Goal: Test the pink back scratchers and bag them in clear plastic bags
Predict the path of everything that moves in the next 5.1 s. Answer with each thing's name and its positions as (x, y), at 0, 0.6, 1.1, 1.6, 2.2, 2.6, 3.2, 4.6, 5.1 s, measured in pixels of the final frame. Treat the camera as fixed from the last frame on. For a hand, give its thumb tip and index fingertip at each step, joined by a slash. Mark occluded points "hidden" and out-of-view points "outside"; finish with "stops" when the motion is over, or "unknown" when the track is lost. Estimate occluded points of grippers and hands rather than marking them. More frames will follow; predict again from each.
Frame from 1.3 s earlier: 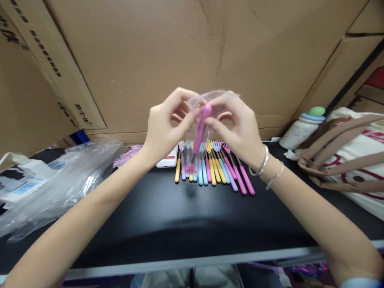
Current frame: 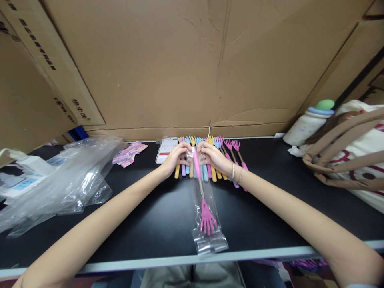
pink back scratcher in clear plastic bag: (202, 197) (198, 197) (198, 196) (197, 195) (194, 195) (193, 196) (193, 193) (196, 170) (196, 178)
left hand: (189, 149)/(189, 151) (192, 149)/(190, 150) (193, 150)/(187, 150) (192, 148)/(190, 145) (192, 148)/(190, 148) (194, 149)/(191, 149) (194, 150)/(194, 147) (195, 197)/(195, 203) (194, 204)/(192, 207)
right hand: (199, 151)/(199, 151) (195, 152)/(195, 151) (194, 152)/(195, 149) (195, 150)/(195, 142) (195, 151)/(192, 149) (195, 152)/(195, 149) (196, 149)/(196, 145) (210, 197)/(209, 201) (204, 200)/(206, 202)

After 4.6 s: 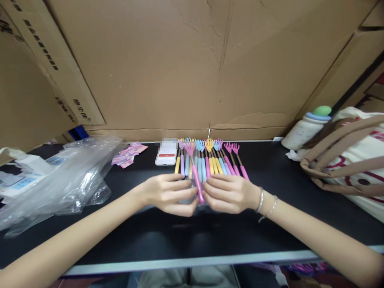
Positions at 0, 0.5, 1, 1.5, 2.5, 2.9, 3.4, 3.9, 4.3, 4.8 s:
pink back scratcher in clear plastic bag: (195, 173) (195, 181) (193, 180) (193, 179) (192, 177) (192, 177) (192, 176) (193, 176) (192, 174) (192, 173)
left hand: (193, 200)/(193, 205) (192, 206)/(190, 210) (192, 204)/(190, 206) (191, 199)/(191, 203) (190, 194)/(183, 198) (189, 193)/(182, 197) (192, 192)/(188, 196) (191, 192)/(194, 194) (191, 191)/(189, 192) (187, 187)/(184, 191)
right hand: (208, 200)/(207, 204) (202, 202)/(204, 204) (203, 199)/(203, 202) (207, 191)/(204, 194) (202, 190)/(204, 188) (203, 190)/(203, 186) (199, 197)/(200, 186) (198, 194)/(200, 185) (201, 190)/(201, 181) (202, 184)/(206, 198)

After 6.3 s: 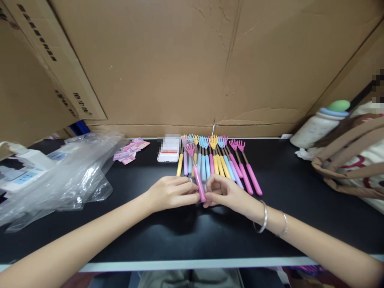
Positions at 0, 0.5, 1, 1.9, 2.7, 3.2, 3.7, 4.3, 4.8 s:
pink back scratcher in clear plastic bag: (196, 173) (215, 162) (272, 152) (267, 158) (257, 144) stops
left hand: (197, 196)/(198, 195) (189, 183)/(195, 182) (188, 184)/(186, 189) (192, 191)/(186, 196) (192, 190)/(190, 194) (191, 189)/(189, 192) (193, 191)/(191, 193) (191, 191)/(192, 192) (191, 188)/(192, 192)
right hand: (203, 197)/(210, 192) (217, 180)/(225, 179) (280, 174)/(286, 174) (284, 172)/(286, 170) (245, 155)/(244, 155) (245, 163)/(244, 162) (243, 160)/(241, 160) (239, 159)/(238, 158) (239, 159)/(236, 158)

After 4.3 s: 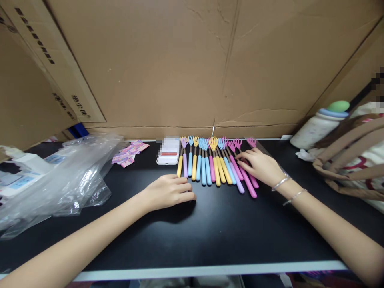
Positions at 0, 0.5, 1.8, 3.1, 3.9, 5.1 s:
empty clear plastic bag: hidden hidden hidden (86, 158) (87, 158) (116, 172)
left hand: (191, 194)/(192, 196) (190, 191)/(192, 195) (138, 141)/(145, 142) (93, 134)/(92, 134) (96, 133)/(92, 134) (167, 155)/(169, 153)
right hand: (239, 160)/(238, 159) (239, 160)/(236, 159) (248, 154)/(244, 153) (246, 160)/(243, 158) (246, 160)/(243, 159) (233, 163)/(228, 165)

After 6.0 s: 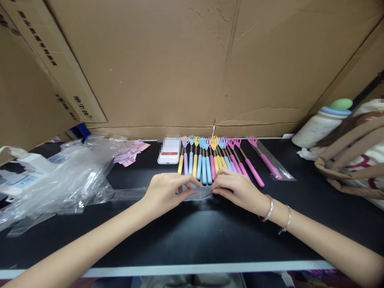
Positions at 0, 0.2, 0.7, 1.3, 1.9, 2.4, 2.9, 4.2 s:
empty clear plastic bag: (165, 194) (165, 194) (165, 193) (178, 179) (222, 154) (230, 153) (222, 154) (210, 165)
left hand: (192, 189)/(196, 187) (191, 188)/(192, 189) (192, 187)/(192, 189) (186, 181)/(187, 181) (182, 174)/(182, 173) (184, 176)/(184, 174) (190, 175)/(189, 171) (195, 187)/(199, 174)
right hand: (214, 189)/(213, 193) (214, 188)/(213, 191) (215, 187)/(213, 189) (227, 173)/(225, 176) (260, 138)/(260, 143) (270, 133)/(271, 137) (274, 130)/(263, 136) (226, 174)/(222, 170)

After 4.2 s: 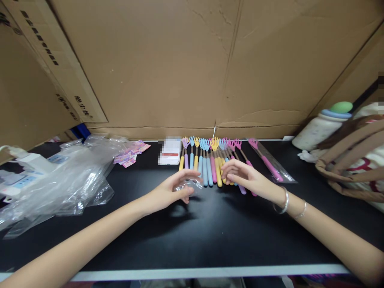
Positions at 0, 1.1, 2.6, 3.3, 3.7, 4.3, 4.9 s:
empty clear plastic bag: (211, 166) (210, 166) (206, 175) (205, 175) stops
left hand: (196, 189)/(200, 176) (178, 197)/(208, 181) (198, 191)/(207, 184) (200, 193)/(207, 191) (199, 192)/(203, 190) (195, 189)/(196, 189) (191, 188)/(195, 192)
right hand: (227, 176)/(223, 172) (227, 180)/(216, 169) (213, 200)/(211, 195) (214, 195)/(212, 197) (215, 194)/(209, 195) (217, 194)/(209, 194) (213, 199)/(208, 201)

